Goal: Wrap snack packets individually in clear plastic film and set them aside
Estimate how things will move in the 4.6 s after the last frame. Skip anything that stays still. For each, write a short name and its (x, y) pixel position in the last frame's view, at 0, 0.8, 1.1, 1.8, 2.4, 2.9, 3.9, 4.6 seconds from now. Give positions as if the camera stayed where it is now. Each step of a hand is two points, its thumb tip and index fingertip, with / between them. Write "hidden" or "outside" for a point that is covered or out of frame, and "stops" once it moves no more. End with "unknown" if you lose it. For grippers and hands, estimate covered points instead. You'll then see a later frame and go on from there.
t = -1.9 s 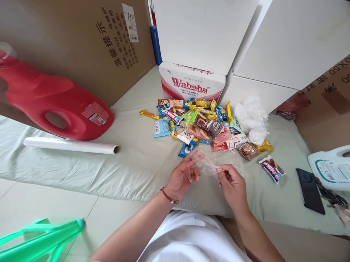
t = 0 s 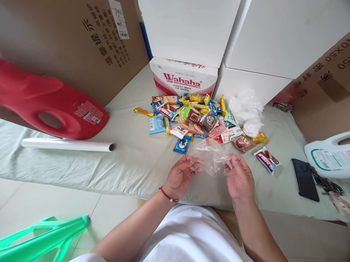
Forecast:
clear plastic film sheet: (211, 159) (205, 173) (207, 172) (203, 178) stops
pink snack packet: (217, 131) (217, 131) (217, 131) (217, 131) (222, 133) (201, 166) (202, 161) (199, 163)
left hand: (197, 161)/(192, 163) (182, 149)/(180, 148) (190, 167)/(195, 160) (194, 166)/(196, 153) (195, 167)/(197, 155) (190, 164)/(194, 152) (186, 167)/(190, 154) (187, 167)/(191, 154)
right hand: (233, 157)/(231, 160) (231, 149)/(232, 154) (229, 149)/(229, 154) (238, 205)/(229, 192) (228, 134)/(225, 132) (209, 173)/(203, 164) (209, 166)/(201, 158) (231, 181)/(232, 175)

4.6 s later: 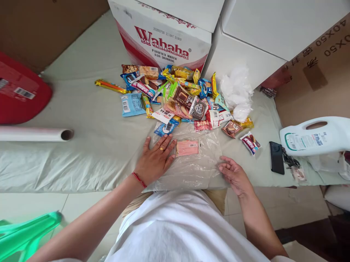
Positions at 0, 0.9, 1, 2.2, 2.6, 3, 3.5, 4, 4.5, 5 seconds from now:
pink snack packet: (188, 148) (188, 148) (188, 148) (188, 148) (188, 148) (188, 148) (195, 153) (190, 157) stops
pink snack packet with barcode: hidden hidden hidden (202, 110) (189, 147) (187, 150) (196, 150) (190, 155) stops
left hand: (174, 155)/(178, 141) (174, 156)/(178, 141) (174, 156)/(178, 142) (168, 156)/(168, 141) unknown
right hand: (220, 167)/(221, 160) (232, 165)/(232, 166) (220, 156)/(216, 155) (207, 104)/(200, 103) (187, 139)/(185, 141) (187, 157)/(183, 145) (194, 157)/(191, 146) (185, 173)/(182, 147) (210, 177)/(205, 162) (216, 184)/(210, 174)

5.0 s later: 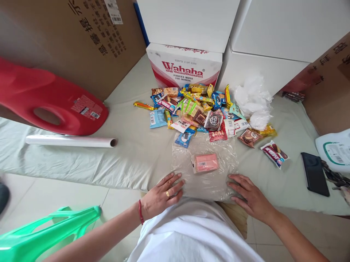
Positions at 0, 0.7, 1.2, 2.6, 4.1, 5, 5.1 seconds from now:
clear plastic film sheet: (205, 171) (200, 172) (199, 160) (209, 163) (200, 159) (205, 161) (206, 163)
left hand: (176, 193)/(182, 193) (172, 169)/(175, 175) (171, 156)/(169, 153) (199, 175)/(194, 147) (182, 167)/(176, 153) (196, 157)/(200, 156) (197, 158)/(200, 157)
right hand: (233, 196)/(227, 184) (226, 184)/(222, 168) (225, 148)/(221, 145) (208, 180)/(202, 177) (208, 153)/(209, 157) stops

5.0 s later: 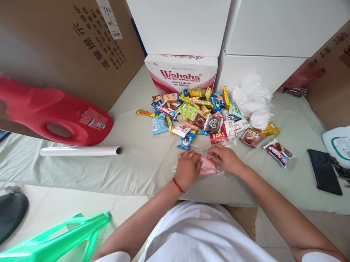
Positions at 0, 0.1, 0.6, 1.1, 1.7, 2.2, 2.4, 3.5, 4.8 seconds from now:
clear plastic film sheet: (207, 164) (209, 165) (208, 164) (203, 167) (205, 169) (204, 169) (209, 167) (222, 167) hidden
pink snack packet: (207, 167) (208, 168) (208, 168) (202, 170) (202, 170) (201, 171) (202, 168) (220, 168) hidden
pink snack packet with barcode: (207, 164) (208, 167) (208, 167) (202, 168) (202, 168) (201, 168) (202, 167) (220, 166) hidden
left hand: (198, 160)/(202, 159) (199, 161)/(202, 160) (201, 166)/(205, 163) (194, 163)/(197, 162) (177, 164)/(179, 163) (187, 168)/(178, 172) (198, 166)/(191, 171) (214, 167)/(212, 168) unknown
right hand: (209, 157)/(208, 158) (210, 158)/(209, 159) (205, 144)/(204, 142) (207, 169)/(198, 163) (209, 175)/(195, 171) (208, 177)/(195, 175) (204, 177)/(196, 175) (224, 170)/(222, 171) unknown

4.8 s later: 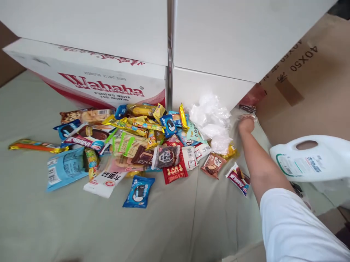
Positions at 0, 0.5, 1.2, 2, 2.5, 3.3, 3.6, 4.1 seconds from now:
folded clear plastic film: hidden hidden (219, 146) (164, 194) (166, 193) (170, 192) (167, 197) (176, 198)
folded clear plastic film: hidden hidden (221, 148) (202, 186) (216, 178) (250, 160) hidden hidden

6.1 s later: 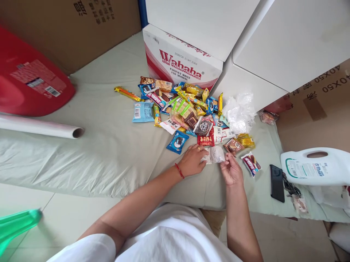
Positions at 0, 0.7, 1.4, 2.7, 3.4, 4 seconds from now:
folded clear plastic film: (214, 154) (214, 156) (205, 170) (178, 170) (176, 174) (167, 167)
left hand: (207, 162)/(208, 156) (209, 154)/(206, 158) (202, 157)/(195, 162) (178, 153)/(186, 151) (168, 153)/(178, 150) (158, 150)/(167, 145)
right hand: (227, 153)/(229, 154) (211, 161)/(214, 162) (216, 173)/(213, 171) (212, 160)/(209, 157) (196, 160)/(194, 159) (210, 162)/(210, 163)

